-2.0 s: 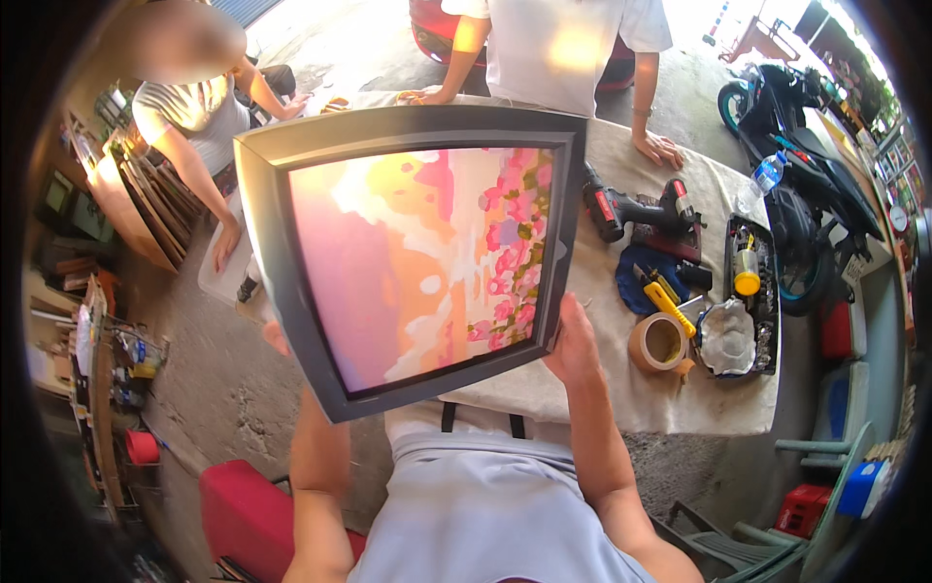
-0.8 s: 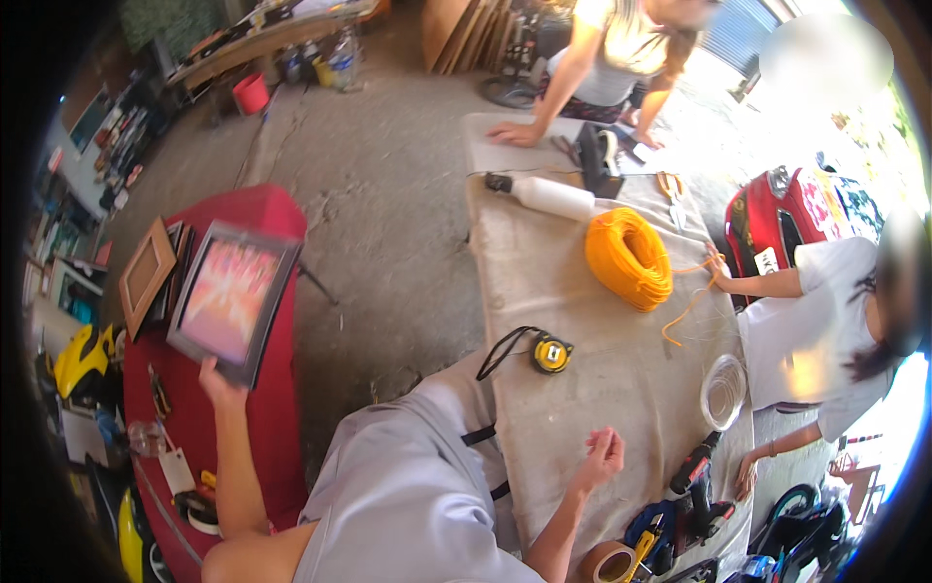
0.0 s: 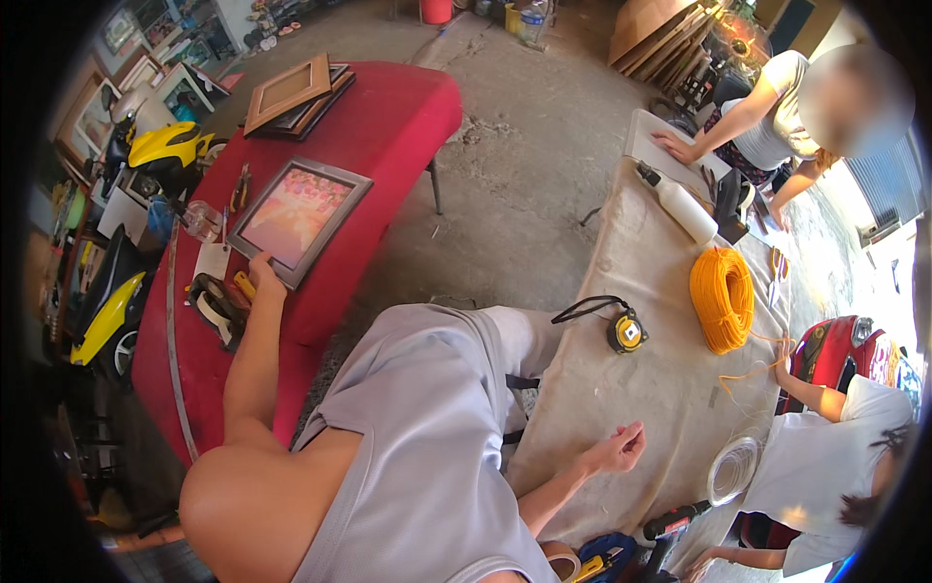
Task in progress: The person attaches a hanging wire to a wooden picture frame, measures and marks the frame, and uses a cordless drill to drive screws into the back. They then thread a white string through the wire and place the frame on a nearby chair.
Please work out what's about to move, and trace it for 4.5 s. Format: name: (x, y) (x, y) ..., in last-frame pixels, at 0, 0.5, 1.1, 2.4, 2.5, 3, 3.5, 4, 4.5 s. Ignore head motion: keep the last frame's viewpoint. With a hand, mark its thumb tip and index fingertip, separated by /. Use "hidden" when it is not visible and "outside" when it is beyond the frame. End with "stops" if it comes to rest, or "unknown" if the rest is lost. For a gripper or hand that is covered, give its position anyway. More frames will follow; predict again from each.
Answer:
frame with cartoon girl picture and brown taped back: (288, 92) (288, 92) (288, 92) (292, 93) (289, 87) (328, 72) (332, 69) (318, 73) outside
left hand: (265, 249)/(274, 248) (268, 231)/(246, 223) (265, 185)/(257, 170) (288, 120)/(299, 132) (289, 114)/(299, 128) (346, 86)/(341, 87) (338, 94)/(326, 96) (330, 95)/(321, 97) (413, 69)/(424, 65)
right hand: (639, 425)/(635, 424) (640, 425)/(635, 428) (636, 433)/(628, 433) (626, 433)/(623, 435) (626, 428)/(624, 430) (624, 423)/(621, 425) stops

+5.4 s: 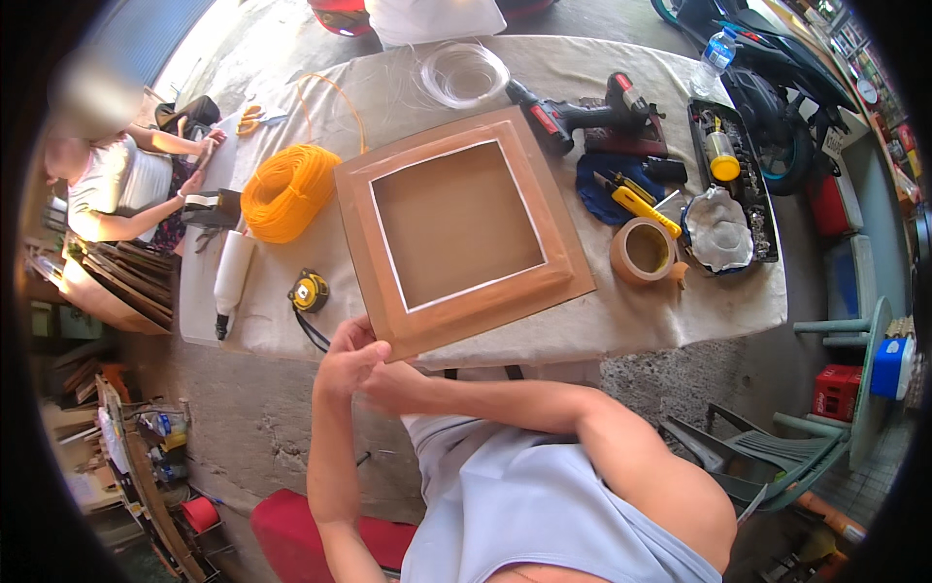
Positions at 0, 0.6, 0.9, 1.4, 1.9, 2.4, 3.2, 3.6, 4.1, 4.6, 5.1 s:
frame with cartoon girl picture and brown taped back: (460, 229) (453, 287) (474, 265) (472, 261) (466, 254) (333, 242) (331, 258) (326, 260) (361, 245) (417, 163) (463, 264)
left hand: (385, 349)/(398, 319) (369, 363)/(389, 340) (382, 339)/(405, 316) (406, 343)/(372, 299) (522, 338)/(520, 287) (305, 355)/(297, 306) (296, 375)/(294, 314) (247, 272)/(248, 253) (276, 302)/(264, 254) (319, 230)/(316, 192) (377, 281)/(379, 258)
right hand: (361, 399)/(353, 381) (571, 357)/(578, 338) (563, 294)/(570, 275) (557, 318)/(574, 286) (586, 294)/(595, 276) (559, 238)/(556, 233) (651, 383)/(649, 379) (614, 359)/(622, 355) (524, 291)/(523, 271) (548, 177)/(540, 149) (557, 270)/(548, 263)

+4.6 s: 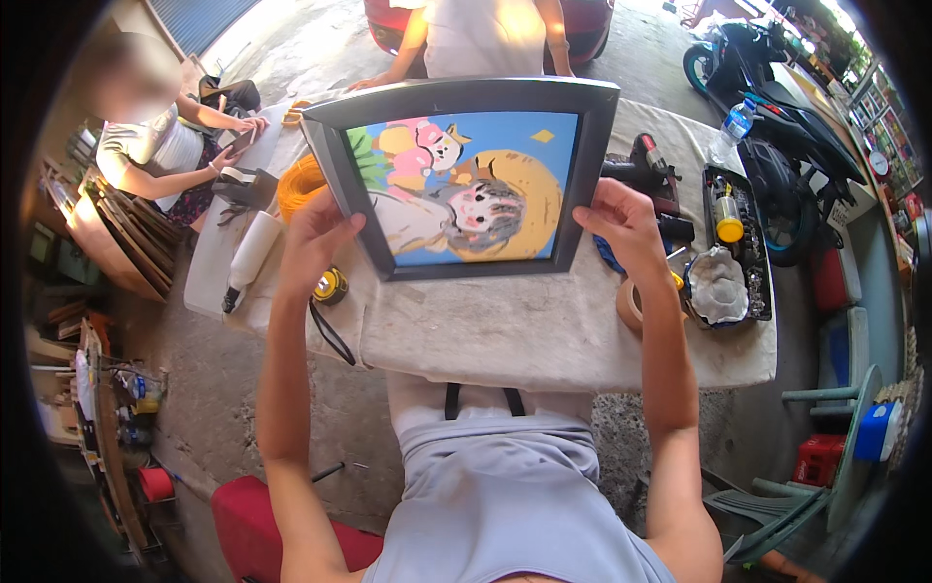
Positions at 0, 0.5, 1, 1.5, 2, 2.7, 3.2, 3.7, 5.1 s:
frame with cartoon girl picture and brown taped back: (462, 182) (480, 286) stops
yellow and black tape measure: (329, 286) (329, 286) (331, 279) (330, 285) (474, 376) (410, 349) (408, 337) (403, 340) (370, 337)
small yellow and black screwdriver: (640, 235) (640, 235) (640, 235) (650, 217) (526, 365) (567, 360) stops
left hand: (361, 222)/(364, 187) (395, 288)/(403, 266) (356, 303)/(335, 277) (346, 299)/(323, 264) (501, 403)/(491, 361) (428, 363)/(420, 335) (424, 344)/(413, 328) (419, 339)/(414, 325) (384, 341)/(380, 324)
right hand: (574, 213)/(570, 189) (566, 304)/(559, 295) (654, 239)/(655, 233) (653, 225)/(654, 213) (503, 379)/(507, 367) (548, 367)/(560, 358) stops

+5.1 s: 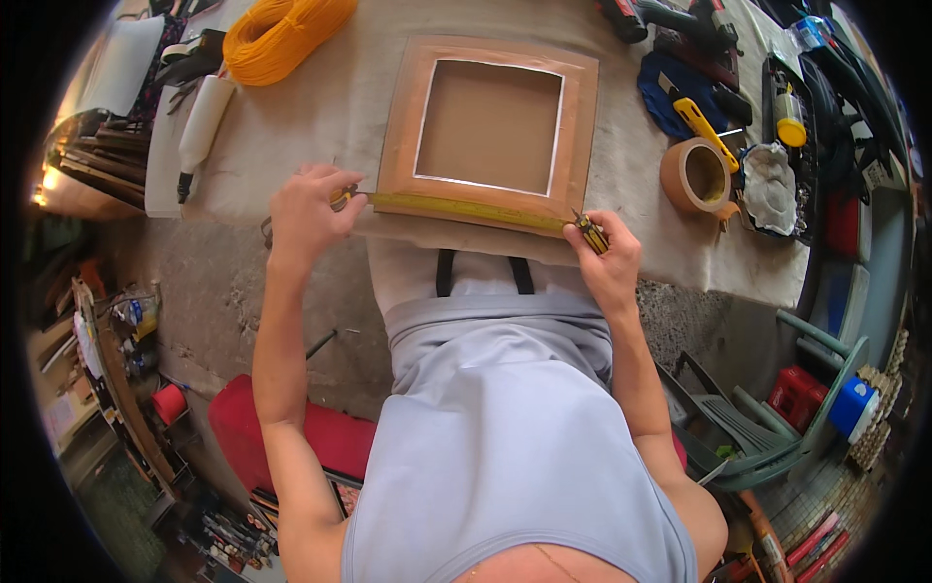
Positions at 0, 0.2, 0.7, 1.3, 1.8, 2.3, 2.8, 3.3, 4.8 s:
yellow and black tape measure: (341, 195) (405, 201) (432, 200) (447, 202) (450, 204) (453, 206) (453, 206) (466, 209) (486, 41)
small yellow and black screwdriver: (590, 232) (592, 229) (590, 230) (593, 232) (566, 244) (538, 237) (529, 227) hidden (612, 64)
left hand: (362, 197)/(356, 176) (422, 201)/(416, 176) (432, 198)/(428, 193) (446, 203)/(443, 194) (443, 203)/(443, 192) (442, 205)/(443, 193) (441, 205)/(442, 192) (438, 210)/(444, 202) (469, 29)/(471, 32)
right hand: (571, 230)/(585, 223) (570, 227)/(586, 220) (569, 226)/(584, 219) (570, 226)/(584, 217) (560, 250)/(566, 222) (537, 250)/(541, 226) (538, 247)/(540, 224) (538, 240)/(545, 240) (599, 68)/(609, 63)

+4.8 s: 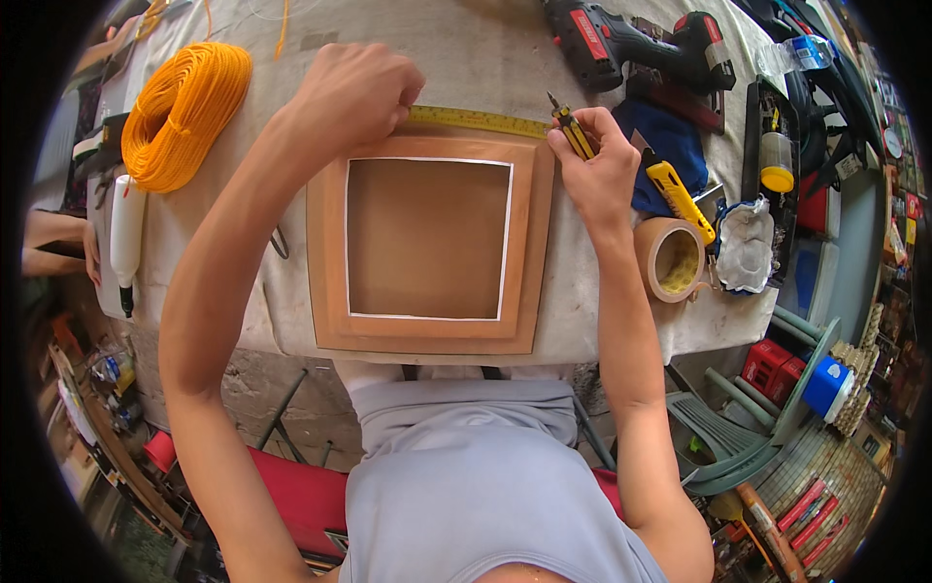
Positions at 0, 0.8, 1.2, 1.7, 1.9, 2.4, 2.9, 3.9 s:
yellow and black tape measure: (408, 114) (407, 116) (407, 116) (410, 117) (411, 118) (429, 125) (430, 114) (168, 243)
small yellow and black screwdriver: (572, 131) (569, 135) (525, 148) (511, 140) (502, 136) (524, 122) (549, 107) (205, 267)
left hand: (385, 99)/(388, 102) (379, 105)/(384, 108) (381, 110)/(386, 108) (386, 111)/(391, 108) (384, 113)/(389, 111) (395, 117)/(397, 120) (408, 111)/(393, 103) (177, 235)/(152, 228)
right hand: (554, 132)/(567, 122) (556, 130)/(570, 119) (508, 152)/(518, 127) (508, 151)/(511, 130) (508, 149)/(514, 136) (499, 132)/(510, 132) (538, 113)/(548, 100) (241, 291)/(225, 258)

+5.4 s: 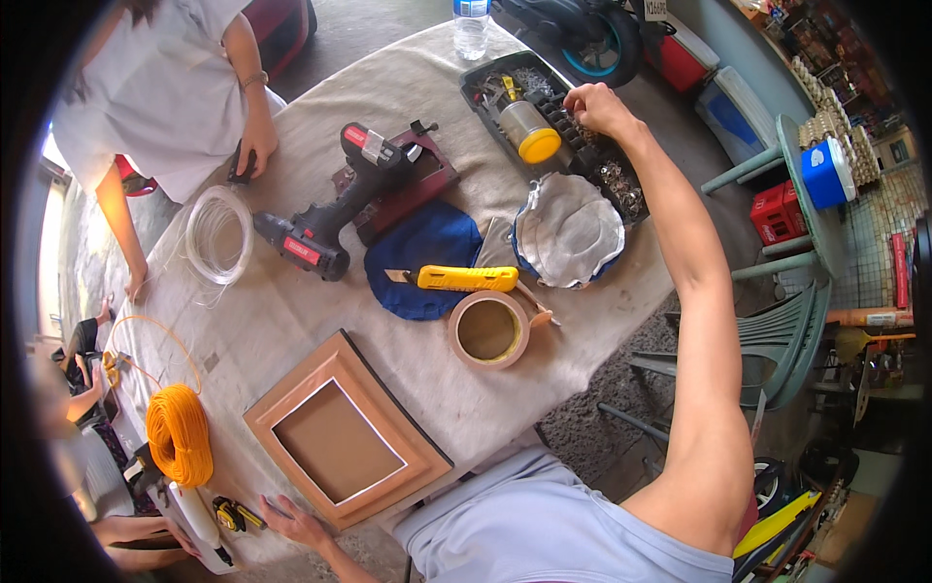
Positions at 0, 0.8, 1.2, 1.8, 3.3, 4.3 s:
right hand: (577, 122)/(565, 111) (589, 95)/(586, 101) (601, 78)/(600, 82) (562, 111)/(562, 103) (557, 106)/(560, 102) (569, 104)/(574, 99)

